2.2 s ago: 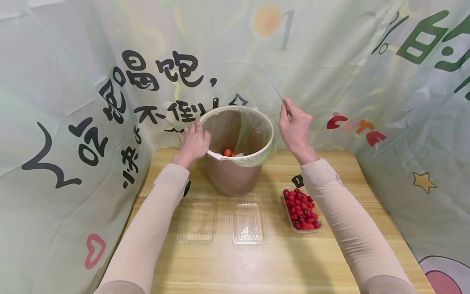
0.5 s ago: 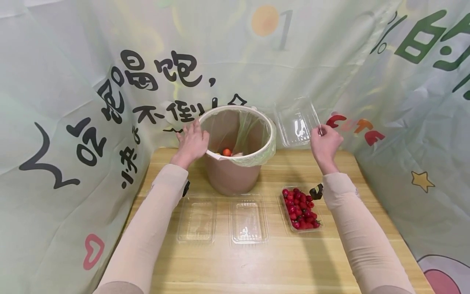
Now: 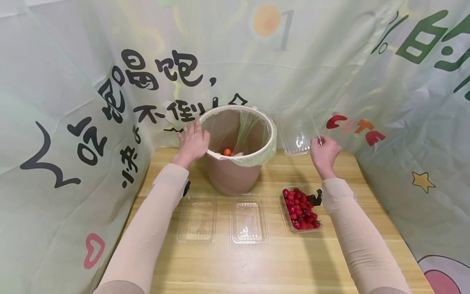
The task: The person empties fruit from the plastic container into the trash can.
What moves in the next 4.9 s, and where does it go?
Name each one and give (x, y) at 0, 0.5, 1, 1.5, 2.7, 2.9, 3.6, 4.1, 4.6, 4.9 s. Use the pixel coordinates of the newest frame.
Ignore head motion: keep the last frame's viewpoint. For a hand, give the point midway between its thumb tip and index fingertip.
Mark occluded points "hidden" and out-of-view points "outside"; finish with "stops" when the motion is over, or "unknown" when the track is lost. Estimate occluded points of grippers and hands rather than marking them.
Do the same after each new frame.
empty clear plastic container: (299, 133) (292, 144) (288, 157) (285, 168) stops
right hand: (321, 138) (314, 150) (311, 162) (310, 170) (307, 172) (308, 173) (316, 178) (319, 192) (319, 197) (319, 200)

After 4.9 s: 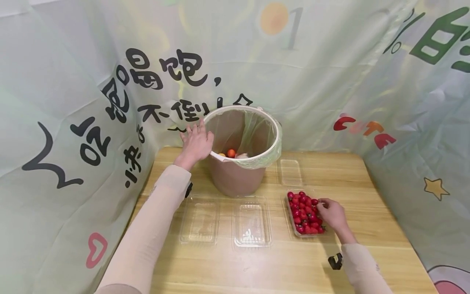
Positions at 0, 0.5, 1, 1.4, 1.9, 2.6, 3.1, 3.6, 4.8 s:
clear plastic fruit container: (305, 215) (307, 215) (307, 215) (307, 216) (310, 205) (311, 171) (311, 152) (308, 135) (272, 113)
pile of small red fruit: (305, 213) (307, 213) (307, 214) (307, 215) (310, 203) (311, 169) (311, 150) (308, 135) (273, 112)
right hand: (325, 204) (323, 204) (325, 205) (326, 207) (331, 196) (332, 162) (332, 145) (329, 130) (296, 105)

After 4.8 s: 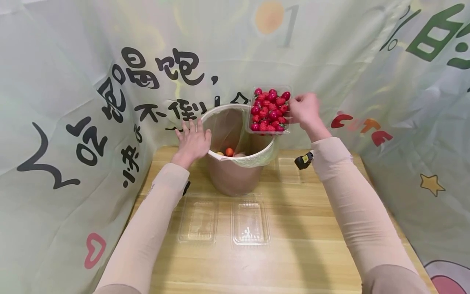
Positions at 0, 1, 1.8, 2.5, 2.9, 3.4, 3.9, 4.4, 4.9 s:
clear plastic fruit container: (269, 111) (256, 111) (250, 108) (248, 105) (247, 104) (247, 102) (245, 102) stops
pile of small red fruit: (269, 110) (255, 113) (250, 114) (250, 116) (251, 123) (250, 123) (251, 122) stops
right hand: (293, 104) (277, 96) (271, 93) (268, 90) (269, 89) (270, 89) (266, 88) stops

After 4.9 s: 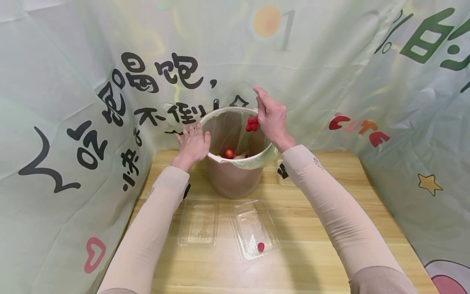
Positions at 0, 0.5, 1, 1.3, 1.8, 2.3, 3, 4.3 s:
clear plastic fruit container: (241, 106) (242, 105) (249, 105) (258, 105) (281, 103) (301, 124) (302, 163) (299, 218)
pile of small red fruit: (253, 124) (247, 155) stops
right hand: (260, 91) (263, 90) (269, 89) (279, 90) (303, 95) (322, 114) (324, 150) (320, 202)

